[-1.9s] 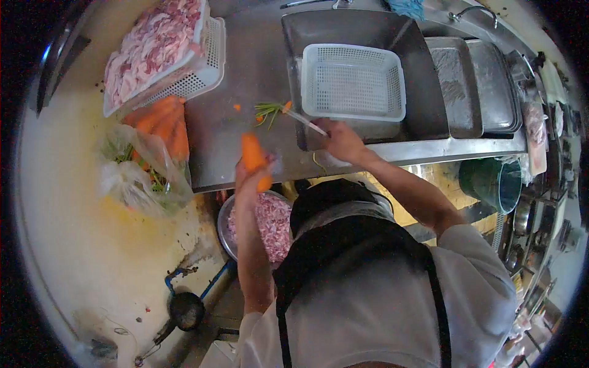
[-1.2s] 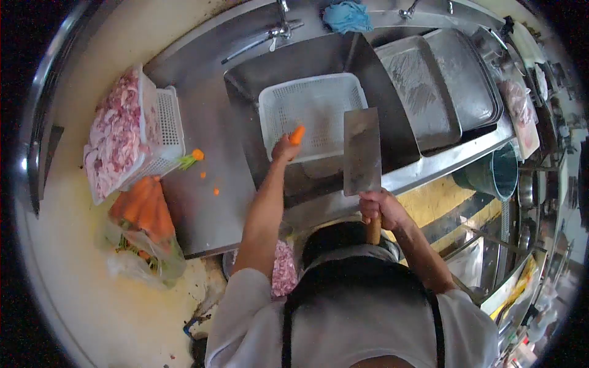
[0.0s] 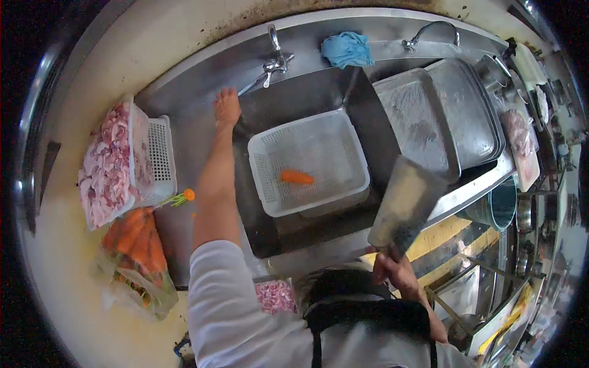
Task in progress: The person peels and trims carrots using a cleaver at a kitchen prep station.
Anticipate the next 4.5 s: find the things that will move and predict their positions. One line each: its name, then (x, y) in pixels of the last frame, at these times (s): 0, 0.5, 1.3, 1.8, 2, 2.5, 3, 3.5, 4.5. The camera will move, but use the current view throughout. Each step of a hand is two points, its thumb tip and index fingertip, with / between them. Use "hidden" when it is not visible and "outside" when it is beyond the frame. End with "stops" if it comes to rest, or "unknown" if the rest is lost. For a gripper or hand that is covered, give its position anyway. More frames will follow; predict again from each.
steel cleaver with wooden handle: (405, 207) (306, 214) (231, 223) (280, 203) (302, 222) (454, 260) (469, 289) (486, 253) (542, 201)
metal honing rod: (251, 85) (233, 184) (177, 259) (152, 236) (242, 220) (366, 260) (472, 264) (503, 254) (551, 147)
left hand: (235, 101)/(231, 92) (228, 233)/(233, 233) (188, 305)/(196, 304) (169, 300)/(178, 301) (217, 285)/(218, 287) (332, 298)/(319, 292) (450, 300)/(440, 298) (492, 276)/(484, 276) (560, 164)/(556, 166)
right hand: (380, 255)/(376, 254) (324, 239)/(334, 239) (272, 241)/(276, 234) (320, 236)/(317, 217) (358, 240)/(364, 221) (433, 303)/(433, 292) (450, 310)/(445, 311) (472, 281)/(473, 281) (541, 215)/(537, 215)

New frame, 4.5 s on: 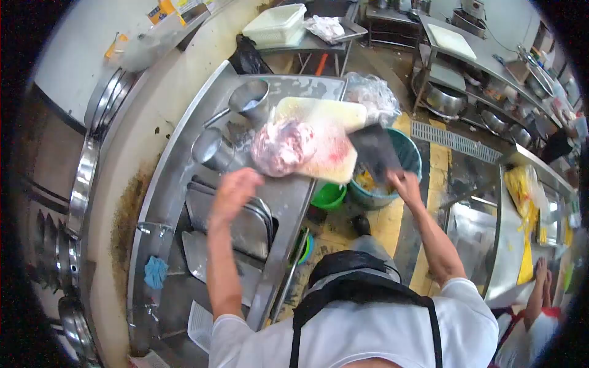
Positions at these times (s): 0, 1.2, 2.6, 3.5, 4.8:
steel cleaver with wooden handle: (375, 155) (398, 126) (437, 47) outside outside
left hand: (254, 176)/(258, 185) (233, 28)/(236, 30) (421, 76)/(421, 81) (329, 27)/(328, 30) (278, 24)/(277, 30)
right hand: (389, 173)/(392, 174) (416, 151)/(419, 157) (448, 67)/(448, 74) (346, 7)/(347, 9) (299, 4)/(299, 5)

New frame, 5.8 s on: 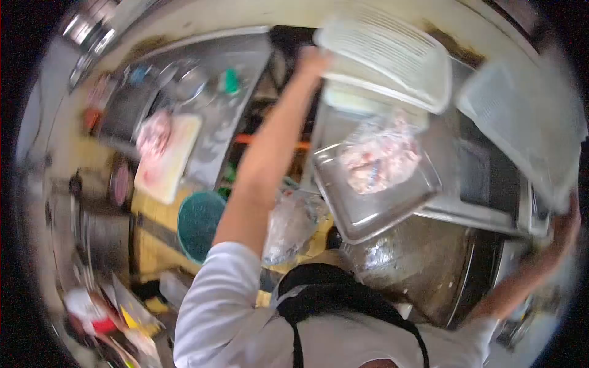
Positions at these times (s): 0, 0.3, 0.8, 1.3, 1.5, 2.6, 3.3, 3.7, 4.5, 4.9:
steel cleaver with wooden handle: (401, 92) (291, 144) (124, 254) (116, 247) (113, 233) (55, 158) (85, 102) stops
large white plastic basket: (525, 129) (513, 168) (174, 247) (141, 252) (107, 215) (79, 144) (106, 118) (98, 118) (100, 112) (104, 114)
left hand: (332, 57)/(325, 56) (363, 153)/(353, 134) (131, 297)/(147, 282) (117, 277)/(117, 268) (86, 253)/(87, 244) (64, 174)/(65, 175) (87, 118)/(87, 118) (100, 101)/(95, 105) (106, 101)/(99, 103) (100, 107)/(99, 105)
right hand: (571, 197)/(571, 190) (564, 267)/(561, 253) (173, 307)/(178, 284) (134, 277)/(139, 276) (121, 247)/(125, 248) (63, 175)/(66, 173) (88, 120)/(90, 120) (86, 120)/(88, 118) (86, 114)/(89, 113) (88, 116)/(92, 115)

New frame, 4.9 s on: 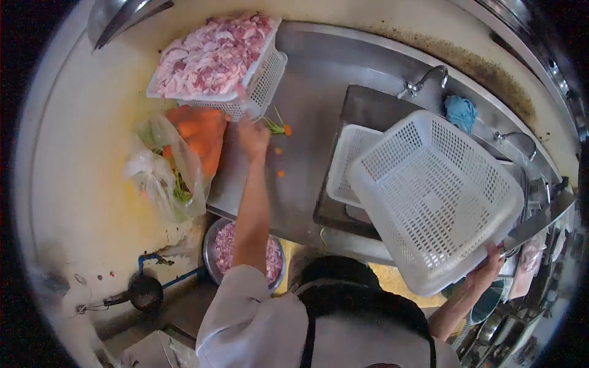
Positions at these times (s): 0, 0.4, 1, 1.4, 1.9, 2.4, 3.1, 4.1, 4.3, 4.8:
steel cleaver with wooden handle: (538, 221) (532, 206) (404, 175) (377, 162) (413, 215) (394, 226) (309, 209) (172, 260) (154, 247) (285, 210)
large white plastic basket: (435, 201) (415, 180) (334, 112) (321, 98) (315, 97) stops
clear plastic bag of carrots: (178, 159) (178, 159) (178, 159) (178, 159) (178, 159) (178, 159) (170, 169) (142, 208) (142, 208) (164, 171)
carrot top with green stems: (281, 128) (265, 152) (245, 185) (271, 168) (276, 183) (255, 181) (253, 188) stops
left hand: (268, 123)/(251, 112) (279, 165)/(278, 153) (262, 198)/(263, 189) (288, 179)/(283, 172) (287, 200)/(285, 197) (272, 194)/(271, 192) (149, 215)/(145, 207) (90, 226)/(91, 223) (90, 220)/(91, 218) (148, 198)/(145, 196)
right hand: (491, 246)/(495, 237) (488, 228)/(487, 213) (343, 178)/(343, 178) (323, 168)/(324, 170) (381, 246)/(381, 253) (387, 268)/(394, 267) (333, 265)/(332, 250) (204, 296)/(212, 298) (178, 271)/(185, 275) (293, 268)/(298, 256)

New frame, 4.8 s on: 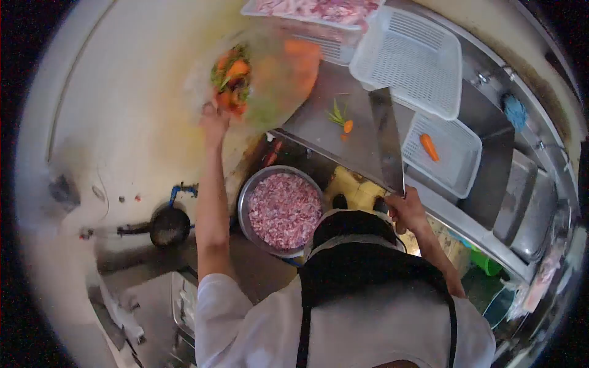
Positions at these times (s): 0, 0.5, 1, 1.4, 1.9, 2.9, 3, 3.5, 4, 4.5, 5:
steel cleaver with wooden handle: (388, 141) (394, 157) (402, 166) (451, 173) (476, 200) (455, 166) (444, 159) (386, 151) (402, 159) (410, 159) (436, 165)
large carrot: hidden hidden hidden hidden hidden hidden hidden hidden (274, 75) (307, 118) (345, 114)
large white plastic basket: (407, 62) (407, 62) (407, 62) (413, 61) (424, 77) (427, 62) stops
clear plastic bag of carrots: (258, 78) (263, 77) (262, 76) (271, 73) (271, 73) (271, 73) (270, 75) (261, 79) (270, 75) stops
carrot top with green stems: hidden hidden hidden hidden hidden hidden hidden (233, 72) (231, 65) (240, 83) (331, 79)
left hand: (225, 105)/(222, 103) (239, 106)/(229, 99) (223, 91)/(218, 85) (387, 96)/(392, 82) (471, 131)/(476, 112) (329, 55)/(326, 56) (231, 66)/(245, 69) (280, 79)/(271, 71) (218, 56)/(223, 57) (229, 52)/(238, 52) (326, 65)/(325, 70)
right hand: (386, 201)/(387, 193) (401, 201)/(403, 190) (409, 208)/(411, 197) (437, 215)/(438, 206) (455, 227)/(455, 227) (451, 208)/(454, 201) (444, 201)/(446, 192) (395, 192)/(397, 176) (402, 203)/(408, 190) (417, 200)/(421, 188) (438, 200)/(442, 187)

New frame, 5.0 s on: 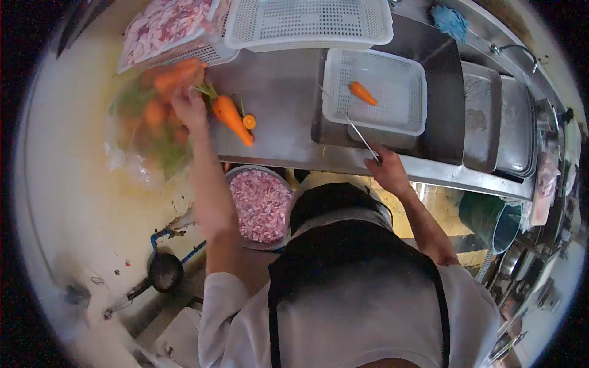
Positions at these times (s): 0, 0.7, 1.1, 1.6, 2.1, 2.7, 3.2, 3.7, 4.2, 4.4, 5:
steel cleaver with wooden handle: (352, 124) (305, 119) (243, 135) (223, 169) (271, 126) (223, 169) (249, 134) (254, 112) (287, 117) (320, 98) (339, 117)
large carrot: (232, 119) (226, 115) (221, 125) (224, 145) (202, 161) (231, 145) (208, 164) (225, 153) (215, 129) (234, 50) (232, 14)
carrot top with green stems: (206, 91) (217, 83) (228, 89) (236, 114) (226, 84) (227, 63) stops
left hand: (189, 86)/(192, 90) (230, 104)/(216, 100) (233, 133)/(219, 122) (242, 156)/(232, 143) (228, 172)/(213, 149) (246, 158)/(234, 143) (229, 163)/(213, 152) (211, 168)/(212, 160) (201, 145)/(203, 136) (225, 56)/(221, 57) (117, 147)/(122, 144)
right hand: (367, 162)/(368, 145) (326, 152)/(329, 131) (299, 154)/(292, 132) (278, 156)/(267, 140) (310, 132)/(301, 119) (285, 166)/(265, 144) (295, 141)/(286, 126) (284, 149)/(283, 138) (312, 155)/(313, 149) (324, 150)/(325, 150) (340, 165)/(342, 169)

